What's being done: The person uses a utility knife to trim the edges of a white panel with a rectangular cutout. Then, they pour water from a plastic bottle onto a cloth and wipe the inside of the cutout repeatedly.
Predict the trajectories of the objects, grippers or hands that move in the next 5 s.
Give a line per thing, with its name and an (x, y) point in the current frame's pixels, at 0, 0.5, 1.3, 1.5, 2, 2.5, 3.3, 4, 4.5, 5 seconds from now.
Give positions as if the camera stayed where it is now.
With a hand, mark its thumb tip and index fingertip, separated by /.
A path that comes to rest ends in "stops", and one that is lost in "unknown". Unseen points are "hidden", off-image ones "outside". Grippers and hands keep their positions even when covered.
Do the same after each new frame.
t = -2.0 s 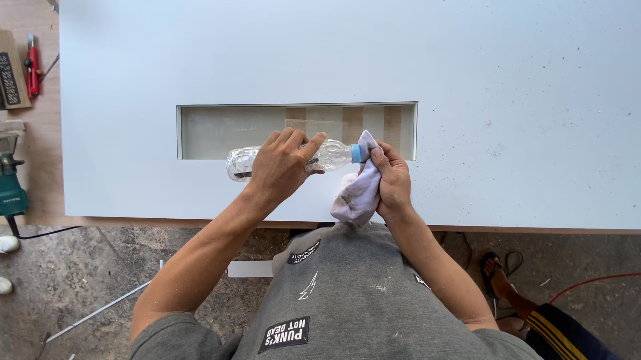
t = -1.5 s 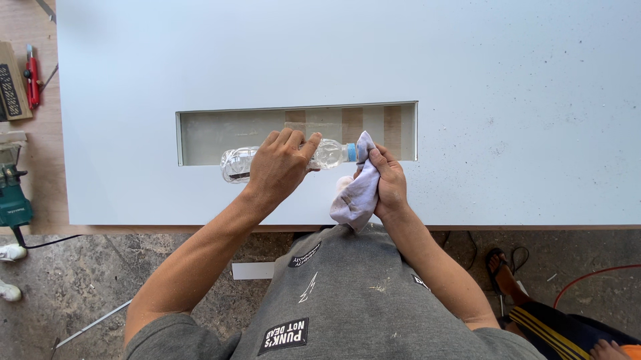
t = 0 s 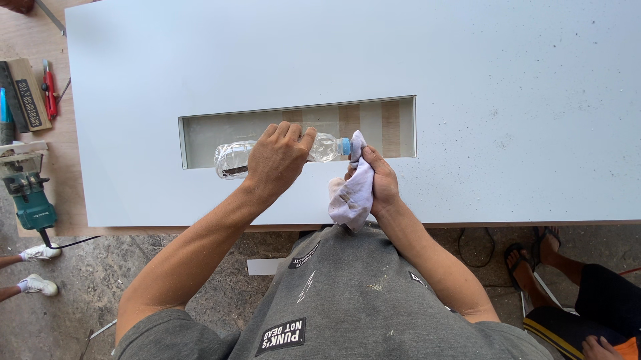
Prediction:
clear plastic bottle with blue cap: (282, 154) (283, 159) (129, 187) (123, 189) (105, 172) (97, 154) (132, 168) (104, 159) stops
pale lavender cloth rag: (354, 189) (355, 192) (416, 141) (425, 150) (394, 141) (417, 156) (382, 140) (371, 137) (346, 139) (341, 137)
left hand: (302, 153)/(309, 134) (303, 156)/(310, 137) (132, 180)/(105, 180) (134, 182)/(102, 182) (134, 166)/(107, 166) (137, 153)/(114, 145) (175, 180)/(169, 176) (134, 186)/(125, 176) (129, 184)/(128, 177) (129, 183)/(132, 177)
right hand: (365, 152)/(359, 150) (366, 154)/(360, 152) (345, 122)/(345, 124) (358, 136)/(363, 136) (344, 133)/(344, 136) (377, 135)/(375, 137) (347, 129)/(347, 128) (337, 119)/(339, 118) (299, 127)/(301, 129) (290, 124)/(294, 130)

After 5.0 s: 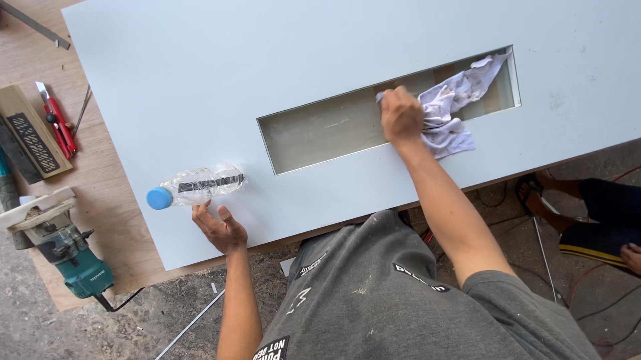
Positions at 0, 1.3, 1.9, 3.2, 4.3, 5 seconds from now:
pale lavender cloth rag: (449, 106) (444, 106) (452, 102) (461, 93) (452, 93) (453, 87)
left hand: (218, 209)/(208, 202) (215, 209)/(207, 197) (213, 214)/(207, 201) (316, 194)/(310, 185) (362, 114)/(358, 132) (358, 129)/(356, 140)
right hand: (380, 104)/(384, 110) (384, 94)/(386, 97) (379, 98)/(382, 101) (387, 99)/(388, 103) (385, 123)/(385, 116) (381, 127)/(383, 131)

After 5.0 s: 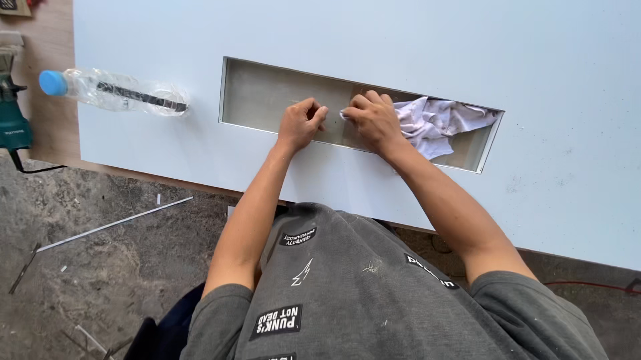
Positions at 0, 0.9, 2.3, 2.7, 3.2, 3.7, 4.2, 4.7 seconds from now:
clear plastic bottle with blue cap: (118, 92) (118, 92) (118, 92) (118, 92) (118, 92) (236, 150) (260, 155) (274, 153)
pale lavender cloth rag: (433, 122) (423, 110) (437, 116) (442, 127) (502, 148) (305, 188) (307, 198) (315, 195)
left hand: (327, 116)/(321, 126) (319, 114)/(307, 131) (319, 113)/(307, 129) (318, 114)/(306, 129) (167, 117)/(100, 107) (233, 155)/(243, 122) (251, 153)/(269, 133) (261, 152)/(281, 133)
right hand: (348, 126)/(349, 130) (338, 131)/(340, 137) (362, 135)/(364, 140) (353, 137)/(355, 144) (453, 165)/(452, 158) (333, 169)/(336, 161) (339, 174)/(339, 169) (347, 172)/(347, 165)

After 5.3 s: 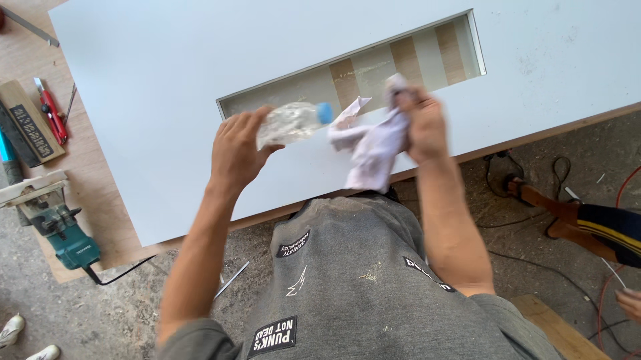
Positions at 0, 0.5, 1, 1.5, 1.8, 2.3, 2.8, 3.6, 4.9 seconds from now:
clear plastic bottle with blue cap: (283, 124) (146, 152) (152, 160) stops
pale lavender cloth rag: (373, 143) (424, 75) (432, 83) (448, 73) (437, 87) (429, 75) (445, 77) (401, 88) (429, 82)
left hand: (279, 142)/(267, 107) (176, 145)/(129, 149) (189, 178)/(172, 176) (247, 169)/(238, 160) (247, 170)/(240, 160) (246, 172)/(244, 162) (247, 171)/(248, 162) (260, 169)/(259, 161) (276, 191)/(280, 173)
right hand: (398, 93)/(400, 92) (357, 72)/(355, 70) (366, 96)/(365, 96) (389, 57)/(389, 59) (378, 68)/(379, 66) (375, 71)/(375, 70) (384, 63)/(385, 61) (349, 78)/(349, 78) (390, 68)/(387, 69)

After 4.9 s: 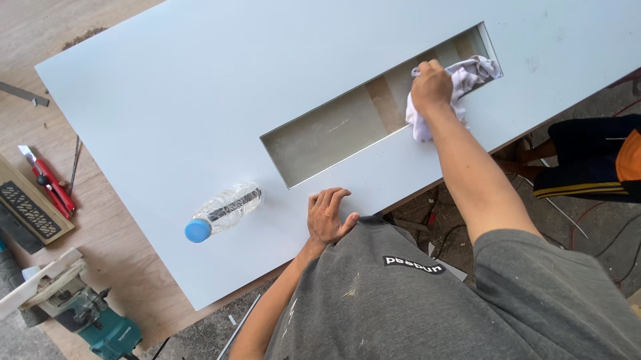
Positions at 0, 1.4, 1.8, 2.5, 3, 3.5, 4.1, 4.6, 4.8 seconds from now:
pale lavender cloth rag: (461, 84) (391, 124) (394, 119) (400, 112) (388, 124) (396, 114) (394, 118) (395, 118) (398, 112)
left hand: (358, 212)/(349, 194) (361, 214)/(350, 210) (355, 212)/(348, 211) (353, 214)/(346, 213) (349, 210)/(346, 211) (352, 210)/(348, 211) (352, 212)/(347, 213) stops
right hand: (420, 76)/(415, 77) (338, 130)/(338, 131) (338, 118)/(340, 120) (352, 115)/(352, 115) (337, 124)/(339, 130) (341, 126)/(342, 128) (347, 128)/(348, 128) (348, 125)/(349, 127) (349, 121)/(350, 121)

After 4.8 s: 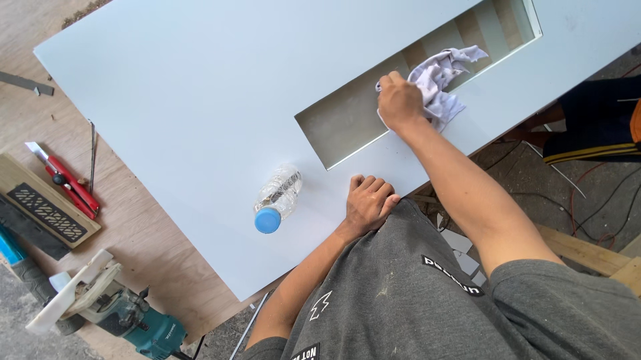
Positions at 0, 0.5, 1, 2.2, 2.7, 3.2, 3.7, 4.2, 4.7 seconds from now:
clear plastic bottle with blue cap: (278, 196) (278, 196) (278, 196) (278, 196) (278, 196) (263, 185) (460, 128) (466, 120) (463, 136)
pale lavender cloth rag: (436, 82) (467, 60) (422, 86) (505, 17) (512, 12) (529, 71) (510, 128) (506, 107) (484, 110)
left hand: (399, 196)/(387, 197) (373, 185)/(369, 168) (356, 177)/(340, 172) (359, 172)/(336, 173) (361, 171)/(337, 173) (281, 160)/(251, 188) (446, 149)/(447, 112) (473, 144)/(444, 116) (480, 150)/(446, 128)
right hand: (382, 95)/(383, 95) (425, 102)/(421, 102) (375, 136)/(373, 140) (452, 85)/(453, 86) (454, 65)/(460, 67) (522, 41)/(519, 41) (528, 85)/(515, 86) (545, 50)/(546, 30) (523, 93)/(523, 88)

